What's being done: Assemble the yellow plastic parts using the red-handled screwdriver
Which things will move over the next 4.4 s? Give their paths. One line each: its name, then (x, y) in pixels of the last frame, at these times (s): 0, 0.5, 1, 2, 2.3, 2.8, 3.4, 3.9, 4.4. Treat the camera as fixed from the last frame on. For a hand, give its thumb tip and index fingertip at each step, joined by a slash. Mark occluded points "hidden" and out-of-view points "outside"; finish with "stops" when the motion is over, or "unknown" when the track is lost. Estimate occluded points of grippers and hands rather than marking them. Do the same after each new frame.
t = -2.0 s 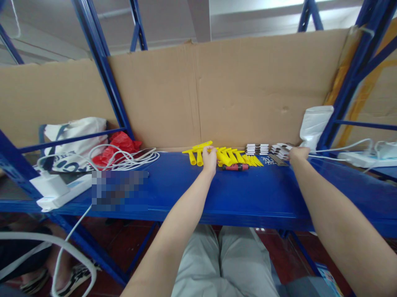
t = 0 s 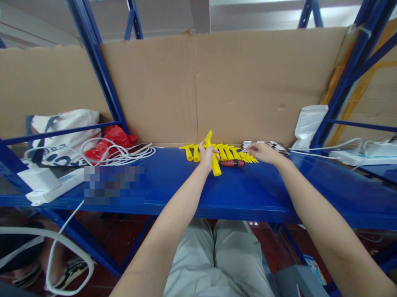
yellow T-shaped plastic scraper: (212, 155) (215, 160) (216, 162) stops
red-handled screwdriver: (230, 163) (229, 163) (229, 164) (250, 146) (254, 141) (254, 140) (252, 142) stops
left hand: (215, 150)/(206, 140) (219, 153)/(219, 150) (220, 156)/(218, 152) (221, 159)/(220, 155) stops
right hand: (248, 153)/(248, 152) (239, 163)/(240, 163) (237, 164)/(240, 164) (261, 128)/(261, 135) (271, 126)/(267, 133) (270, 125)/(267, 131) (267, 128)/(264, 135) (265, 128)/(265, 135) (260, 128)/(262, 136)

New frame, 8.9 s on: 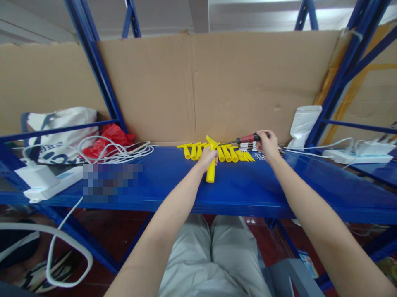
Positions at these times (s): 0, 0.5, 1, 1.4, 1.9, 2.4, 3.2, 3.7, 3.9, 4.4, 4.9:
red-handled screwdriver: (247, 139) (247, 140) (246, 142) (246, 144) (247, 141) (247, 146) (227, 164) stops
left hand: (217, 156)/(217, 152) (218, 157)/(218, 153) (218, 158)/(217, 154) (217, 158)/(217, 155) (218, 158)/(217, 154) (218, 157)/(218, 154) (226, 161)/(228, 157) (227, 161)/(231, 156) (227, 162)/(231, 157) (223, 160)/(225, 155) (223, 159)/(223, 155)

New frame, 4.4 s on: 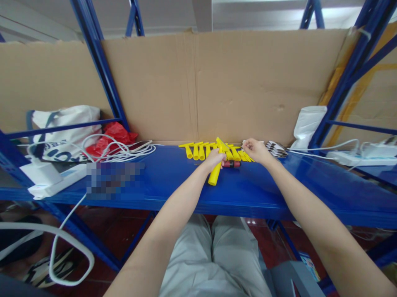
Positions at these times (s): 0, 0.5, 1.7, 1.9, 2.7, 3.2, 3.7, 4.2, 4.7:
red-handled screwdriver: (228, 164) (228, 164) (228, 164) (228, 164) (228, 164) (227, 164) (249, 146) (251, 139) (251, 139)
left hand: (225, 160)/(227, 155) (225, 158)/(225, 155) (231, 160)/(236, 156) (229, 158)/(233, 154) (221, 156)/(217, 145) (221, 157)/(216, 144) (221, 157)/(215, 143) (227, 156)/(221, 147) (227, 156)/(225, 149)

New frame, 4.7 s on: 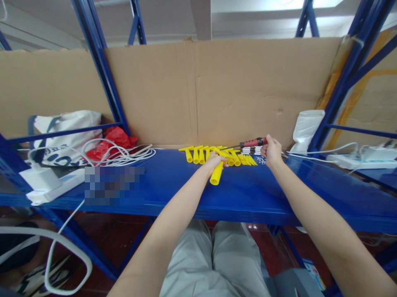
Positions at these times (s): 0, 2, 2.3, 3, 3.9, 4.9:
left hand: (227, 160)/(225, 153) (224, 162)/(220, 150) (221, 160)/(218, 148) stops

